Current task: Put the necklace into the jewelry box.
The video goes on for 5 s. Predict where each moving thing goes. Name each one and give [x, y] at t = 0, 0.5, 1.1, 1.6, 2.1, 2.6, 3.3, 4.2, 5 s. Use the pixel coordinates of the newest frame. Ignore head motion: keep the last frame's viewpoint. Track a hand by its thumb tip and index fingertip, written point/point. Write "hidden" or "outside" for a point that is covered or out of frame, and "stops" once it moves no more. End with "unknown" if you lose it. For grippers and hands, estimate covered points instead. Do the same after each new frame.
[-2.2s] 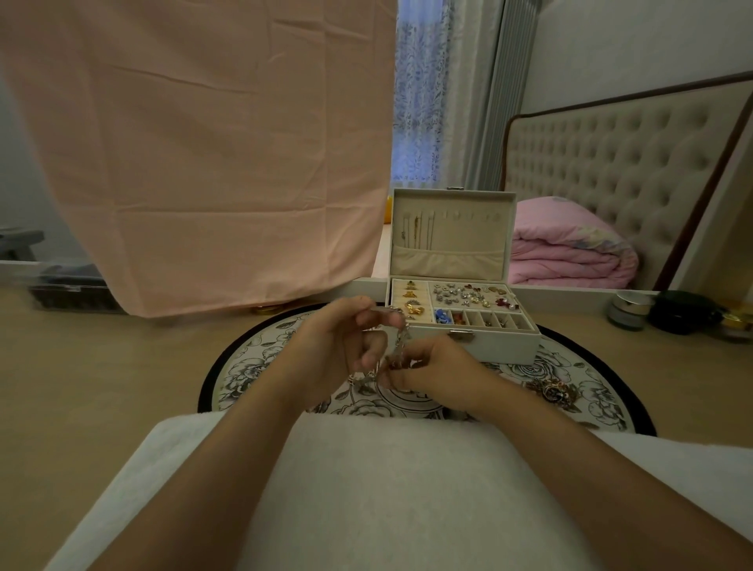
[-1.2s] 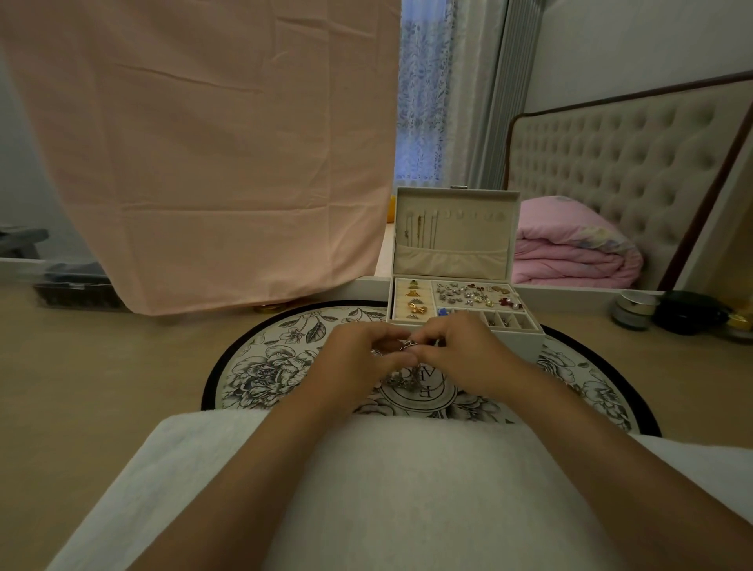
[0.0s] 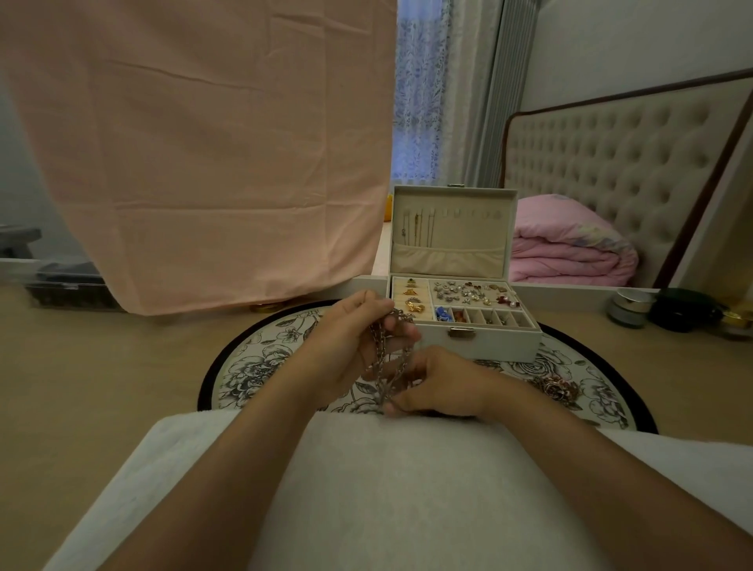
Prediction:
tangled silver necklaces with heart pendant: [384, 356] [365, 358] [367, 369] [403, 367] [373, 369] [371, 359] [372, 370] [374, 373] [402, 339]
left hand: [393, 303]/[386, 323] [347, 306]/[338, 315] [337, 360]/[356, 359] [401, 353]/[410, 347] [367, 318]/[376, 326] [350, 296]/[362, 310] [342, 336]/[340, 326] [363, 330]/[367, 343] [362, 320]/[359, 345]
right hand: [384, 404]/[379, 393] [415, 383]/[416, 381] [422, 392]/[411, 356] [415, 381]/[401, 348] [412, 384]/[402, 356] [424, 390]/[415, 364] [443, 373]/[439, 373] [439, 373]/[444, 371] [412, 349]/[403, 342]

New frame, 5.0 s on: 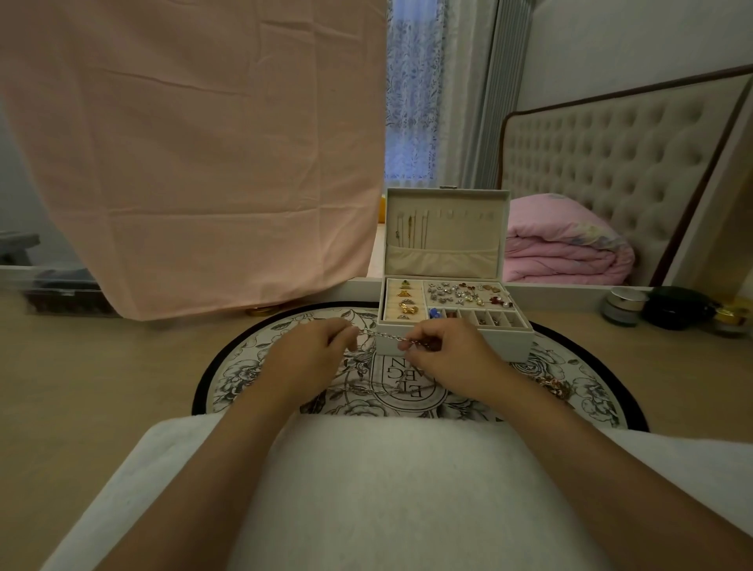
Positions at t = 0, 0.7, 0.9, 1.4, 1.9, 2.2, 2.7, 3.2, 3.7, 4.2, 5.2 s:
tangled silver necklaces with heart pendant: [394, 341] [379, 385] [403, 378] [358, 385] [369, 385] [365, 385] [365, 384] [365, 374] [362, 370] [353, 367] [364, 379]
left hand: [354, 323]/[352, 348] [307, 334]/[321, 337] [379, 353]/[399, 305] [338, 301]/[340, 317] [253, 315]/[254, 326] [283, 341]/[289, 325] [319, 365]/[323, 369] [287, 356]/[294, 342] [356, 349]/[358, 351] [356, 332]/[350, 344] [374, 372]/[341, 396]
right hand: [405, 350]/[396, 344] [424, 325]/[408, 333] [399, 328]/[381, 337] [398, 384]/[393, 378] [410, 387]/[416, 387] [417, 339]/[418, 362] [444, 330]/[454, 348] [455, 363]/[446, 357] [382, 356]/[380, 362] [403, 319]/[396, 339] [395, 329]/[401, 344]

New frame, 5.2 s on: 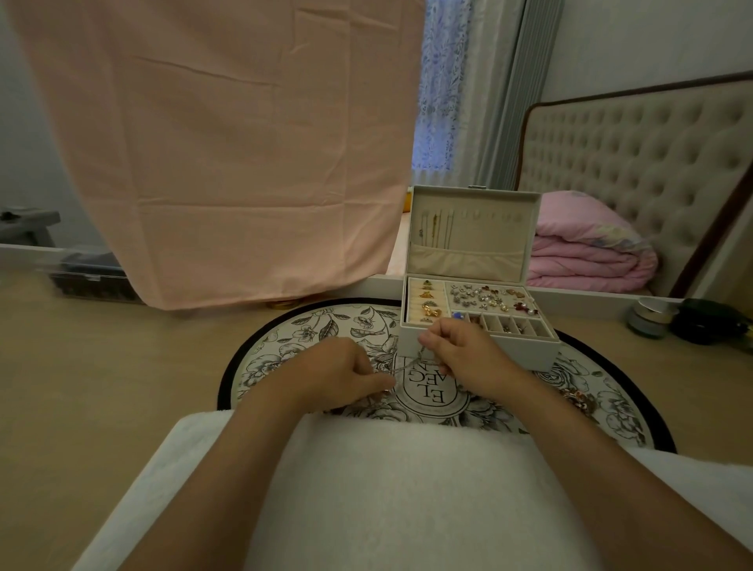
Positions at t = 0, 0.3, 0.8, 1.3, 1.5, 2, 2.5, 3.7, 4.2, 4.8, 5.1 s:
tangled silver necklaces with heart pendant: [388, 383] [409, 364] [395, 372] [392, 373] [393, 375] [390, 370] [381, 374] [391, 381] [381, 380] [369, 379] [369, 379]
thin silver chain necklace: hidden hidden hidden hidden hidden hidden [411, 354] [427, 378] [416, 368] [408, 308] [390, 279]
left hand: [400, 378]/[365, 398] [407, 352]/[422, 333] [411, 336]/[411, 346] [414, 326]/[415, 342] [417, 327]/[418, 343] [400, 323]/[399, 334] [379, 309]/[384, 324] [394, 374]/[400, 371] [392, 349]/[394, 355] [387, 297]/[395, 311] [339, 274]/[353, 282]
right hand: [420, 333]/[426, 350] [419, 328]/[421, 342] [426, 320]/[430, 334] [423, 331]/[426, 327] [409, 345]/[421, 352] [417, 350]/[423, 352] [425, 369]/[441, 377] [465, 361]/[483, 371] [442, 361]/[438, 349] [427, 326]/[429, 319] [438, 297]/[431, 314]

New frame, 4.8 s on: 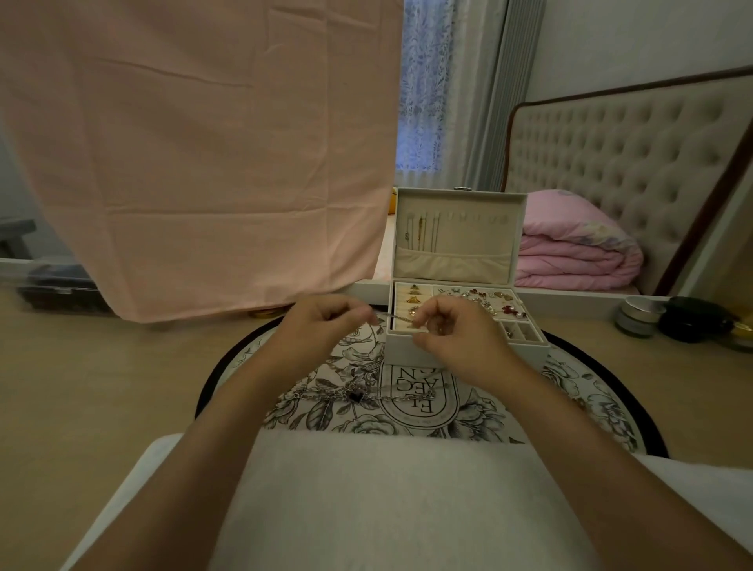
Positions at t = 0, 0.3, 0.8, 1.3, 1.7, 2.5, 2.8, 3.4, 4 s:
tangled silver necklaces with heart pendant: [353, 393] [353, 393] [353, 393] [353, 393] [354, 398] [369, 381] [360, 378] [363, 369] [365, 358]
thin silver chain necklace: [392, 318] [373, 288] [316, 284] [322, 328] [315, 331] stops
left hand: [370, 306]/[379, 321] [320, 283]/[334, 291] [272, 281]/[283, 282] [313, 341]/[321, 335] [334, 405]/[333, 403] [352, 361]/[353, 366] [328, 353]/[329, 363] [332, 346]/[331, 358] [301, 307]/[317, 324]
right hand: [413, 334]/[414, 327] [423, 304]/[416, 322] [357, 276]/[352, 293] [348, 320]/[333, 317] [360, 375]/[369, 390] [388, 362]/[400, 375] [377, 357]/[377, 358] [384, 339]/[369, 325] [388, 307]/[377, 332]

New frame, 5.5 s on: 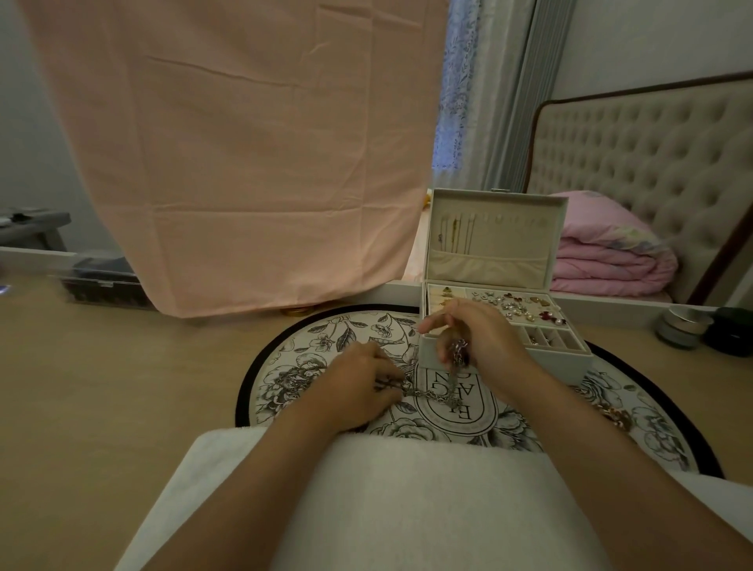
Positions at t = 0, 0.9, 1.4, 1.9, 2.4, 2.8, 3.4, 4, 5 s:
tangled silver necklaces with heart pendant: [441, 379] [411, 362] [404, 376] [392, 373] [394, 371] [391, 362] [410, 381] [393, 392] [416, 383]
left hand: [402, 387]/[408, 374] [332, 332]/[344, 346] [338, 326]/[347, 339] [370, 335]/[378, 350] [383, 328]/[390, 343] [366, 345]/[368, 348] [368, 363]/[382, 357] [377, 386]/[395, 377] [413, 334]/[421, 339]
right hand: [446, 309]/[439, 329] [469, 319]/[465, 342] [453, 307]/[452, 319] [406, 371]/[446, 389] [397, 363]/[393, 362] [446, 312]/[435, 321] [421, 354]/[430, 350] [430, 399]/[430, 401] [407, 355]/[398, 352]

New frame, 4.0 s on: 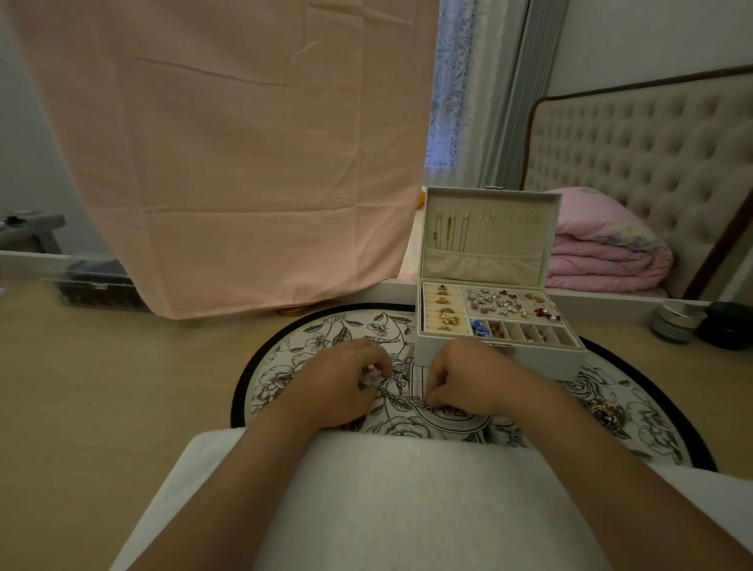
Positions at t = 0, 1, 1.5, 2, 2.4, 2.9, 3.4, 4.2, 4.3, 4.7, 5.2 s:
tangled silver necklaces with heart pendant: [388, 391] [411, 382] [463, 358] [458, 361] [466, 357] [454, 353] [454, 348] [445, 365] [446, 365] [449, 367] [458, 362]
left hand: [372, 385]/[391, 376] [407, 333]/[415, 338] [425, 309]/[435, 324] [433, 300]/[434, 309] [445, 299]/[450, 302] [435, 300]/[444, 310] [438, 288]/[452, 294] [442, 300]/[454, 296] [443, 300]/[454, 291] [437, 305]/[443, 306] [425, 288]/[429, 298]
right hand: [425, 397]/[425, 398] [402, 354]/[392, 350] [447, 300]/[441, 313] [465, 306]/[458, 314] [468, 293]/[456, 298] [459, 305]/[458, 322] [441, 320]/[443, 312] [444, 314]/[435, 309] [444, 311]/[436, 308] [462, 294]/[448, 313] [478, 276]/[485, 303]

